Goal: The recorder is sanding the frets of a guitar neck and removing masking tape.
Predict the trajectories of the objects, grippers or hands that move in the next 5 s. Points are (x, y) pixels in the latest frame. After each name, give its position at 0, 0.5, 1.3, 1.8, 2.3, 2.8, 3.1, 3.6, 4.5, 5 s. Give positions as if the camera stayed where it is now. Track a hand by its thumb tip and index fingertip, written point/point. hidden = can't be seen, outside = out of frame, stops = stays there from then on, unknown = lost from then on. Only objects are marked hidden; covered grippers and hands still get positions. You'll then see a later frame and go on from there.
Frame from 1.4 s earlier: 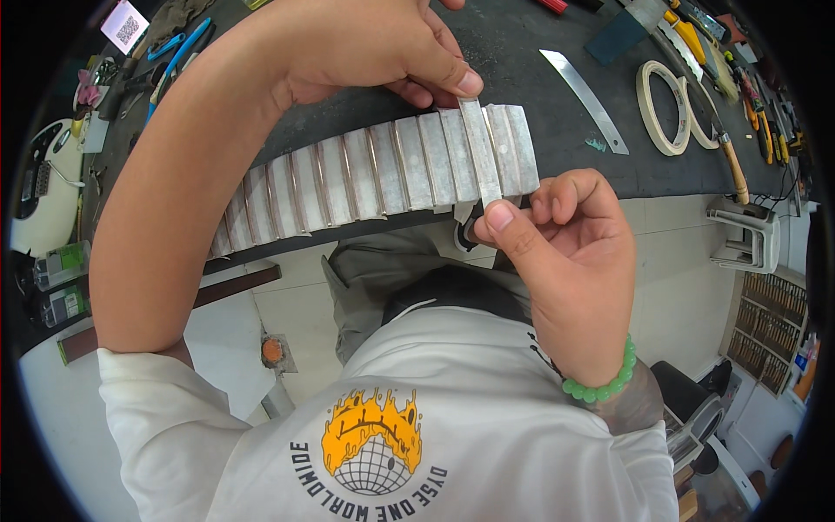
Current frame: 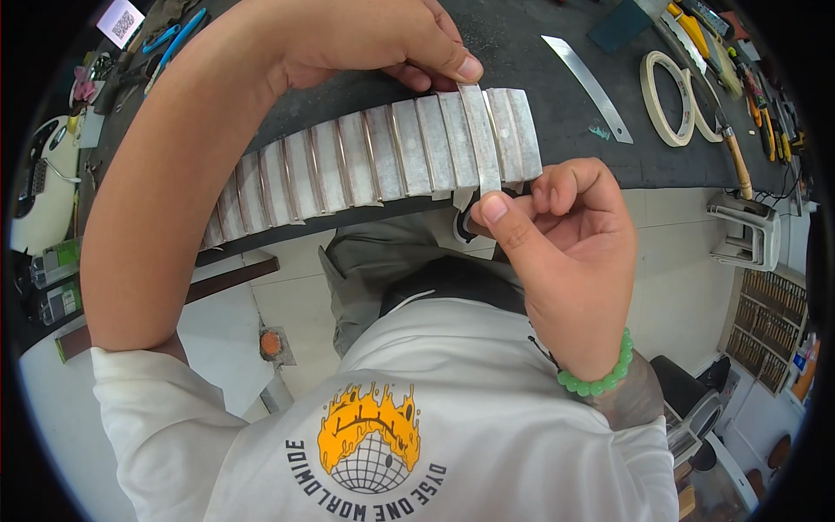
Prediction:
grey sanding block with green end: hidden hidden hidden hidden outside outside outside hidden (484, 91) (515, 161)
left hand: (486, 69)/(433, 6) (491, 68)/(449, 4) (465, 91)/(459, 43) (472, 169)/(472, 115) (488, 176)/(479, 151) (493, 176)/(492, 146) (489, 184)/(485, 144) (470, 172)/(458, 31) (451, 171)/(370, 15) (466, 211)/(382, 37)
right hand: (489, 206)/(546, 195) (490, 193)/(535, 189) (482, 178)/(519, 184) (484, 176)/(521, 174) (645, 48)/(690, 9) (614, 34)/outside unknown

